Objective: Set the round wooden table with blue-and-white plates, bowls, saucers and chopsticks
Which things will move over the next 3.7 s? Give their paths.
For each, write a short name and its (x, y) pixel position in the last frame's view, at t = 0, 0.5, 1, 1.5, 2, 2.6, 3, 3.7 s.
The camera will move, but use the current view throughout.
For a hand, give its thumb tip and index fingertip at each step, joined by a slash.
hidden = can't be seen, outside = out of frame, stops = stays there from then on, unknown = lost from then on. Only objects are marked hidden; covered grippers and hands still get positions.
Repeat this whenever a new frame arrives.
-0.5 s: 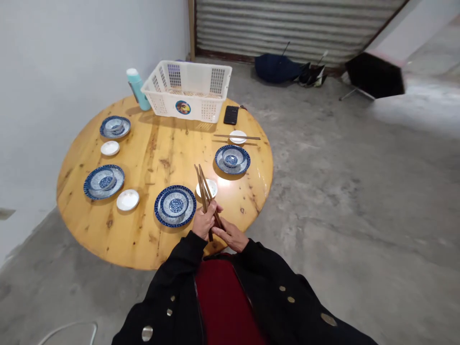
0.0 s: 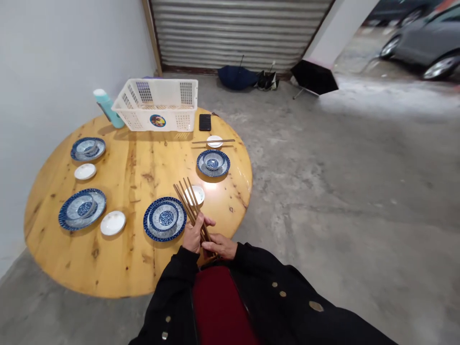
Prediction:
bundle of wooden chopsticks: (193, 213) (211, 208) (267, 192) (300, 185) (295, 144) (246, 145) (239, 141) (237, 134)
left hand: (203, 213)/(208, 223) (228, 211)/(227, 215) (294, 188)/(290, 201) (333, 173)/(326, 187) (310, 137)/(306, 151) (248, 138)/(252, 144) (242, 132)/(247, 140) (233, 125)/(233, 134)
right hand: (202, 244)/(205, 252) (217, 240)/(223, 252) (268, 228)/(278, 231) (305, 212)/(309, 217) (310, 172)/(297, 181) (272, 149)/(269, 156) (241, 136)/(238, 137) (241, 127)/(244, 133)

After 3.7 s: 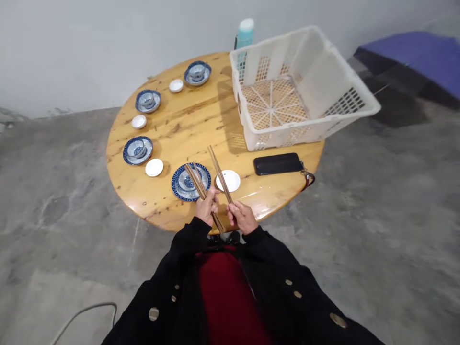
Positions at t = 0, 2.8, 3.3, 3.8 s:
bundle of wooden chopsticks: (205, 196) (210, 206) (228, 197) (273, 135)
right hand: (228, 205)/(228, 213) (207, 205)/(206, 203) (221, 201)/(219, 197) (257, 160)/(256, 168)

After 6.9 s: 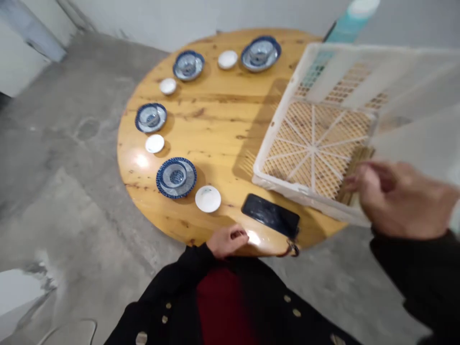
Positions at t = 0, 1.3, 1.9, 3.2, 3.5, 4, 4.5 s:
left hand: (248, 237)/(247, 240) (98, 243)/(107, 243) (76, 195)/(86, 198) (56, 131)/(63, 135) (58, 119)/(67, 124) (72, 79)/(80, 86) (96, 57)/(102, 65)
right hand: (362, 165)/(355, 162) (131, 234)/(135, 233) (106, 197)/(111, 199) (75, 143)/(81, 146) (78, 132)/(83, 135) (88, 96)/(93, 100) (108, 79)/(112, 84)

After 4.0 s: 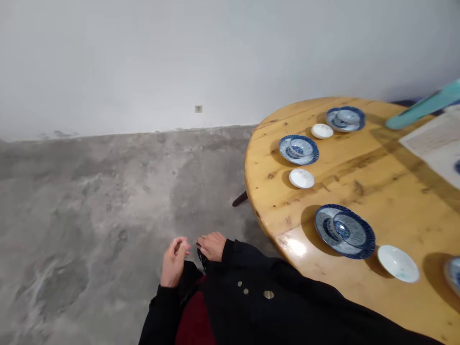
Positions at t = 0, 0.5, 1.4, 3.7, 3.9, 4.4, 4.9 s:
blue-and-white patterned bowl: (346, 117) (346, 117) (346, 117) (289, 147) (287, 154) stops
left hand: (186, 241)/(187, 241) (206, 182)/(205, 187) (241, 124)/(237, 130) unknown
right hand: (198, 247)/(199, 246) (205, 199)/(205, 202) (233, 138)/(231, 141) (309, 126)/(300, 132) (310, 130)/(303, 137) (303, 141)/(304, 151) (306, 139)/(300, 144)

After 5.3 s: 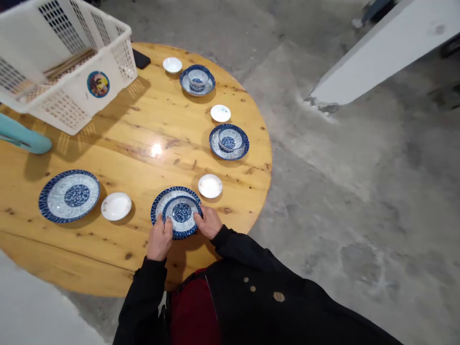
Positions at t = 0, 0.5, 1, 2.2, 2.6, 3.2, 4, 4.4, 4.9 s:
blue-and-white patterned bowl: (182, 214) (242, 229) (270, 295) (394, 208) (338, 151) (267, 122) (245, 124) stops
left hand: (169, 217)/(171, 215) (216, 226)/(215, 224) (239, 264)/(238, 258) (326, 204)/(318, 209) (288, 167)/(283, 168) (238, 140)/(234, 143) (228, 141)/(219, 138) (226, 142)/(215, 139) (227, 141)/(221, 142)
right hand: (195, 213)/(193, 216) (241, 224)/(241, 228) (263, 271)/(262, 274) (349, 208)/(344, 214) (309, 164)/(309, 170) (259, 129)/(257, 133) (240, 130)/(233, 126) (238, 130)/(231, 126) (239, 132)/(236, 137)

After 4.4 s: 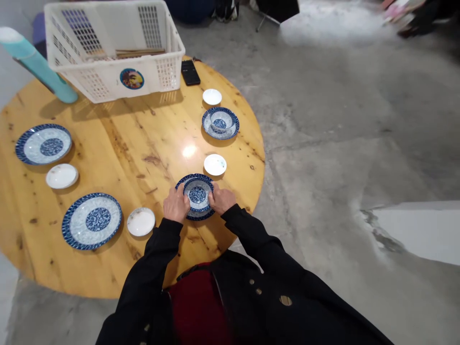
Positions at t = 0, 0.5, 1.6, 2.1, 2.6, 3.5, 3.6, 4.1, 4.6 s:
blue-and-white patterned bowl: (198, 196) (197, 197) (285, 247) (324, 230) (305, 171) (232, 109) (229, 110) (224, 118) (222, 120)
left hand: (185, 195)/(183, 185) (187, 196)/(187, 191) (279, 245)/(276, 235) (326, 225)/(314, 224) unknown
right hand: (210, 193)/(212, 183) (207, 197)/(204, 198) (299, 251)/(288, 246) (334, 230)/(319, 229) (314, 168)/(306, 173) (241, 103)/(237, 109) (236, 102)/(229, 107) (228, 110)/(220, 111) (227, 114)/(217, 111)

